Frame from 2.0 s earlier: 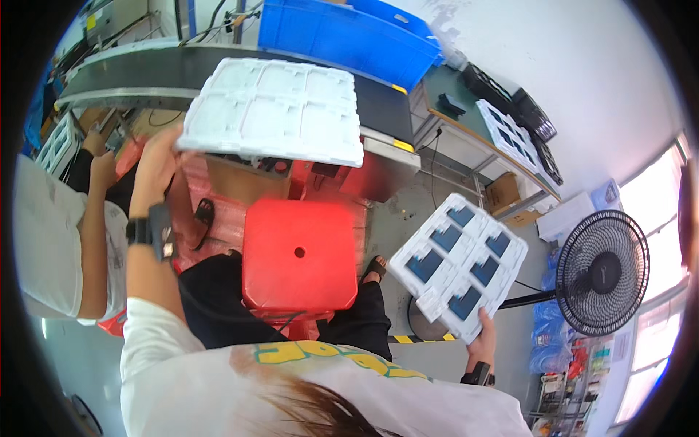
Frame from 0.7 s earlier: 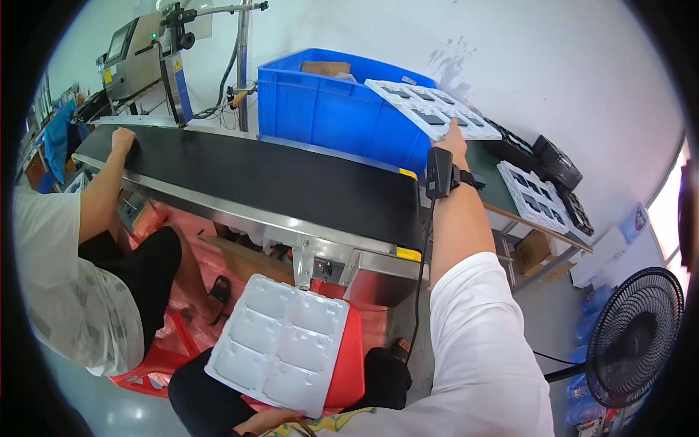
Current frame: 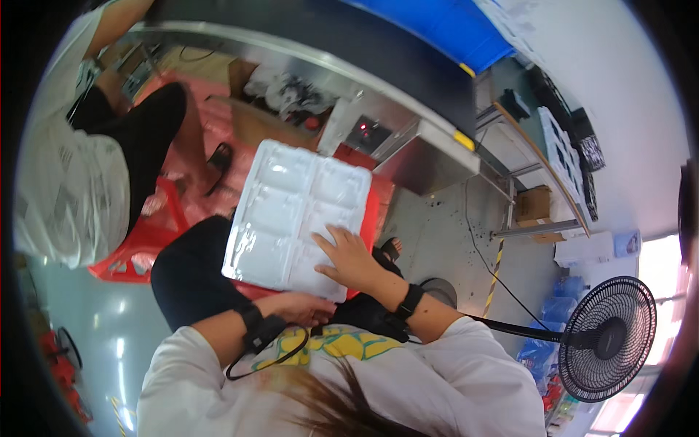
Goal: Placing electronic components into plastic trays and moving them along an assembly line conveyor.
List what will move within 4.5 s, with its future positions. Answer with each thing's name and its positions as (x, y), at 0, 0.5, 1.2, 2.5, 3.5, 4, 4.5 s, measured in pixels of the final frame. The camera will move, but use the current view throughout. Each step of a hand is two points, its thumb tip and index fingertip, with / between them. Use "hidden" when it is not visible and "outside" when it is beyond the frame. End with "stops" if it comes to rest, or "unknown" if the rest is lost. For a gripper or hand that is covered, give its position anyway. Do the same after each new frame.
white six-slot plastic tray: (298, 219) (307, 234) (390, 281) stops
dark blue electronic component: hidden hidden hidden (442, 3) (482, 72) (378, 238) (380, 239)
left hand: (331, 305)/(333, 312) (195, 242)/(192, 240) (256, 308)/(239, 302) (265, 340)/(246, 333) (256, 338)/(239, 331) (262, 339)/(244, 331) (261, 342)/(244, 334)
right hand: (324, 265)/(319, 236) (344, 275)/(346, 256) (354, 229)/(361, 203) (502, 18)/(480, 23) (455, 88)/(492, 34) (383, 242)/(379, 207) (493, 34)/(495, 45)

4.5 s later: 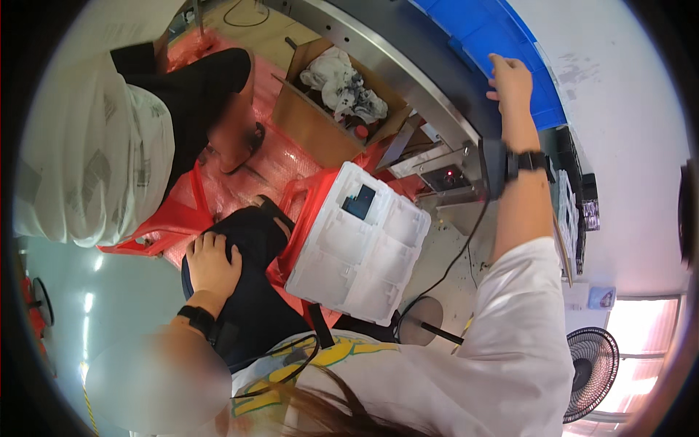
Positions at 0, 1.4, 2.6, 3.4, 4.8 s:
dark blue electronic component: (463, 55) (430, 107) (349, 239) stops
dark blue electronic component: hidden hidden hidden (429, 30) (384, 267)
left hand: (233, 248)/(222, 239) (228, 245)/(219, 236) (236, 243)/(225, 234) (234, 248)/(224, 238) (335, 250)/(353, 236)
right hand: (491, 56)/(496, 67) (419, 121)/(443, 71) (390, 218)/(398, 194) (500, 105)/(512, 114) (383, 277)/(392, 241)

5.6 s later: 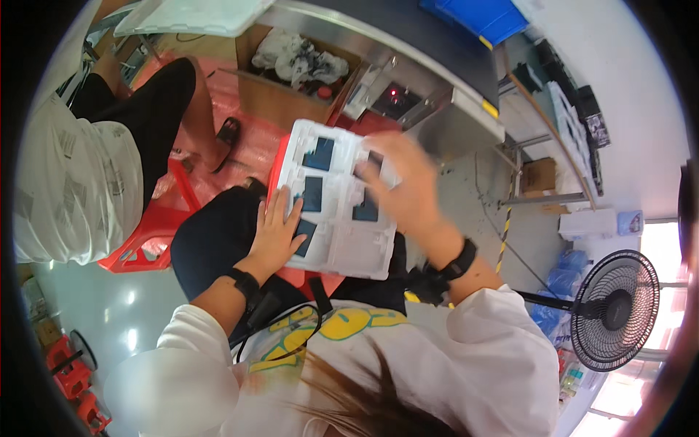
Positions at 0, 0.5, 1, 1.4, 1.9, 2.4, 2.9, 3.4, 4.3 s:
white six-slot plastic tray: (191, 15) (191, 15) (191, 15) (191, 15) (389, 124) (305, 228) (326, 218) (338, 201) (336, 197)
dark blue electronic component: hidden hidden (495, 88) (357, 252) (360, 245) hidden hidden hidden hidden
left hand: (305, 239)/(300, 201) (305, 244)/(301, 207) (295, 191)/(277, 161) (302, 39)/(318, 39) (296, 66)/(314, 68) (194, 190)/(214, 181) (244, 196)/(257, 196) (276, 215)/(267, 204) (281, 229)/(268, 222)
right hand: (368, 165)/(374, 146) (475, 38)/(492, 47) (494, 92)/(505, 82) (363, 251)/(369, 231) (376, 248)/(378, 229) (422, 205)/(384, 205) (396, 216)/(388, 207) (392, 215)/(392, 219) (389, 210)/(401, 216)

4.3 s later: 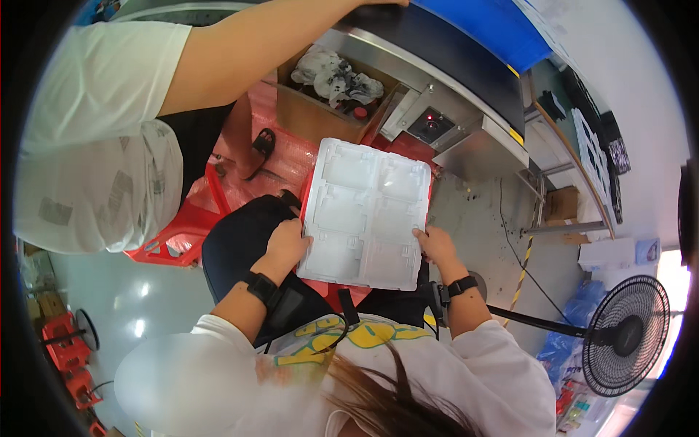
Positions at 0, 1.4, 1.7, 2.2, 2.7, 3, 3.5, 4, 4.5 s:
left hand: (311, 241)/(298, 234) (246, 222)/(236, 224) (246, 220)/(236, 222) (246, 225)/(234, 224) (243, 220)/(233, 220) (243, 218)/(233, 209) (241, 219)/(231, 215) stops
right hand: (415, 230)/(426, 237) outside (281, 3)/(286, 16) (316, 233)/(318, 202) (309, 245)/(318, 209) (327, 227)/(332, 208) (334, 239)/(338, 234) (351, 180)/(369, 175) (364, 172)/(368, 163)

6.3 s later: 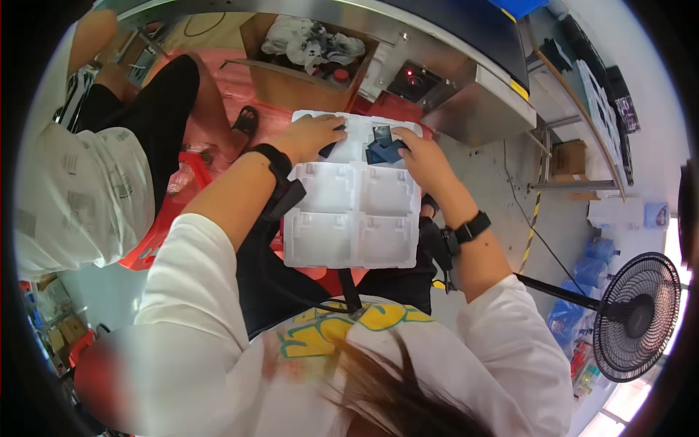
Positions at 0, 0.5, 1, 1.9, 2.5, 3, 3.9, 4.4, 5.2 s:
dark blue electronic component: (381, 137) (388, 151) stops
dark blue electronic component: (384, 154) (393, 194) (384, 196) stops
dark blue electronic component: hidden hidden hidden outside outside (308, 186) (336, 183) (328, 195) (318, 195)
dark blue electronic component: hidden hidden hidden outside outside outside outside outside (378, 250)
left hand: (318, 154)/(344, 132) (328, 158)/(335, 135) (298, 186)/(304, 167) (231, 214)/(225, 214) (228, 214)/(220, 213) (225, 211)/(220, 213) (336, 201)/(334, 175) (327, 205)/(336, 182) (162, 286)/(128, 223)
right hand: (402, 151)/(397, 135) (401, 187)/(400, 171) (392, 198)/(393, 181) (371, 73)/(365, 83) outside (333, 198)/(324, 149) outside outside (390, 259)/(383, 238)

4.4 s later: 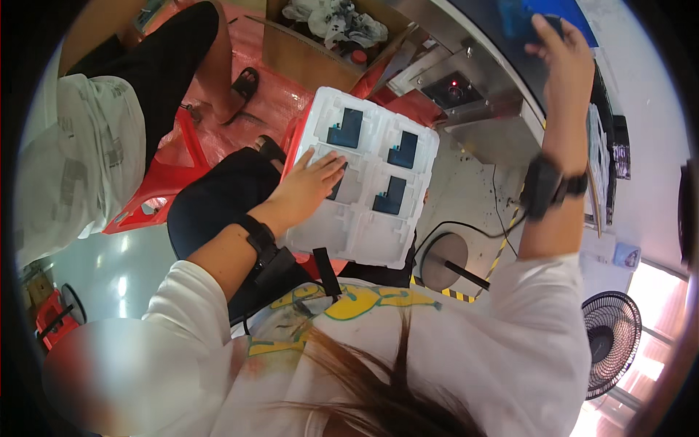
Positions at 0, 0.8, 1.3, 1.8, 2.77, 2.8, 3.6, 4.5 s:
dark blue electronic component: (526, 24) (380, 250) stops
dark blue electronic component: hidden hidden hidden hidden outside outside (349, 197) (325, 218)
left hand: (330, 192)/(343, 170) (212, 338)/(195, 305) outside outside outside outside (227, 203)/(214, 183) (305, 259)/(322, 230)
right hand: (538, 25)/(541, 20) (381, 255)/(380, 235) (377, 250)/(376, 229) (369, 251)/(365, 230) outside outside (347, 205)/(342, 189) (368, 272)/(362, 248)

